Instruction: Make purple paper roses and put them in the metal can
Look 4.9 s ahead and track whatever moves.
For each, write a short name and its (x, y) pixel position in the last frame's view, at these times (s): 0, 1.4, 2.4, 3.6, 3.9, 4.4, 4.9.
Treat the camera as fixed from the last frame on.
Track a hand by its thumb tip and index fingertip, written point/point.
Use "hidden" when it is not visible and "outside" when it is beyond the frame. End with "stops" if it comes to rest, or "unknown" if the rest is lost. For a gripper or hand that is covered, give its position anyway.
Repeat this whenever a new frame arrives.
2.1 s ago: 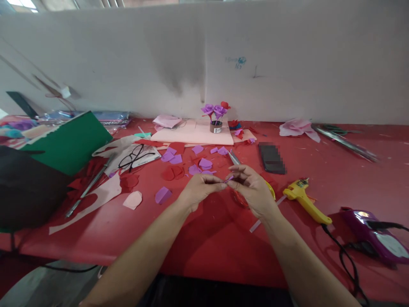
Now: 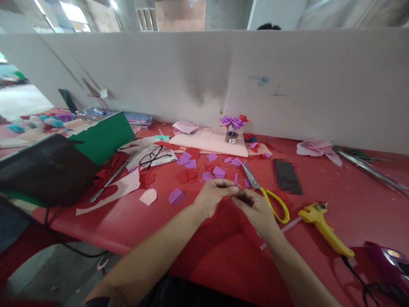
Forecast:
thin rolled purple paper: hidden (239, 179) hidden (212, 173) (213, 169) (211, 170) (227, 169)
left hand: (242, 191)/(236, 188) (215, 165)/(215, 165) (159, 148)/(160, 147) (215, 171)/(212, 171) (225, 180)/(219, 180) (225, 184)/(223, 183) (225, 178)/(227, 178)
right hand: (232, 198)/(231, 199) (245, 180)/(243, 181) (195, 178)/(197, 174) (222, 179)/(224, 175) (225, 180)/(229, 175) (234, 177)/(233, 173) (239, 174)/(239, 167)

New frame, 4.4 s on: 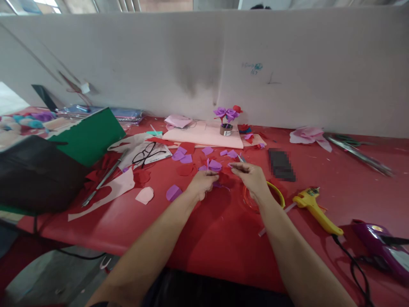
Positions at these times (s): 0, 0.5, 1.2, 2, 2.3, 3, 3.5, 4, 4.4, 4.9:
yellow hot glue gun: (314, 207) (314, 207) (314, 207) (314, 207) (314, 207) (312, 203) (325, 202) (248, 212) (241, 211) (242, 210)
thin rolled purple paper: (208, 164) (224, 162) (233, 173) (220, 166) (222, 174) (233, 180) (226, 188) stops
red paper petal: hidden hidden hidden hidden hidden hidden (217, 191) (211, 202) stops
left hand: (222, 177)/(220, 176) (222, 171)/(224, 171) (233, 180)/(229, 177) (228, 176)/(227, 173) (220, 180)/(222, 176) (227, 185)/(227, 184) (218, 188)/(221, 186) (211, 198)/(212, 198) stops
right hand: (231, 170)/(230, 165) (236, 166)/(235, 159) (240, 170)/(239, 159) (236, 176)/(235, 163) (238, 184)/(231, 173) (310, 214)/(316, 200) (305, 203)/(304, 204) (241, 217)/(245, 230) (233, 215)/(238, 227) (233, 214)/(239, 227)

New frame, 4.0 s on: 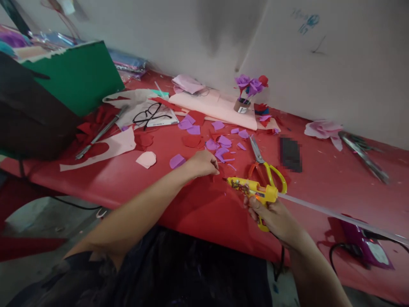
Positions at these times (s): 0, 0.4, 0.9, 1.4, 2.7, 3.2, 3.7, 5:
yellow hot glue gun: (257, 193) (248, 190) (247, 189) (250, 190) (246, 188) (256, 190) (250, 189) (259, 189)
right hand: (249, 196)/(248, 208) (240, 193)/(240, 204) (239, 192)/(240, 204) (242, 192)/(246, 206) (236, 192)/(242, 206) (248, 193)/(250, 208) (243, 192)/(245, 205) (251, 194)/(256, 208)

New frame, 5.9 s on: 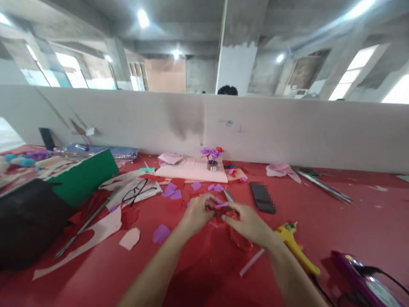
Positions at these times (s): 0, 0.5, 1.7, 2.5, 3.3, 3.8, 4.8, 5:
red paper petal: (217, 209) (219, 214) (226, 206) stops
left hand: (215, 214)/(217, 206) (217, 214)/(217, 206) (221, 211)/(220, 208) (221, 211)/(221, 209) (224, 214)/(221, 215) stops
right hand: (226, 215)/(219, 206) (225, 214)/(220, 213) (229, 204)/(229, 200) (226, 206)/(227, 204) (225, 209)/(225, 208) (226, 208)/(225, 203) stops

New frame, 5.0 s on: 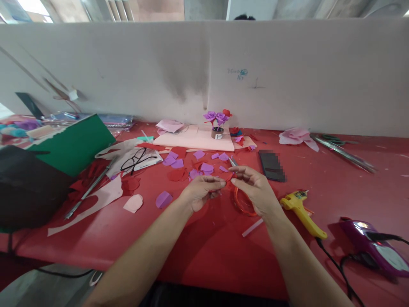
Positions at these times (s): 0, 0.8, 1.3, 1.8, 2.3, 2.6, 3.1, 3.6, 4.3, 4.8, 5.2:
right hand: (232, 180)/(230, 170) (231, 181)/(229, 170) (230, 179)/(230, 176) (230, 180)/(231, 172) (231, 180)/(231, 171) (229, 179)/(231, 171) (231, 180)/(233, 166) (227, 181)/(227, 178) (228, 179)/(228, 176) stops

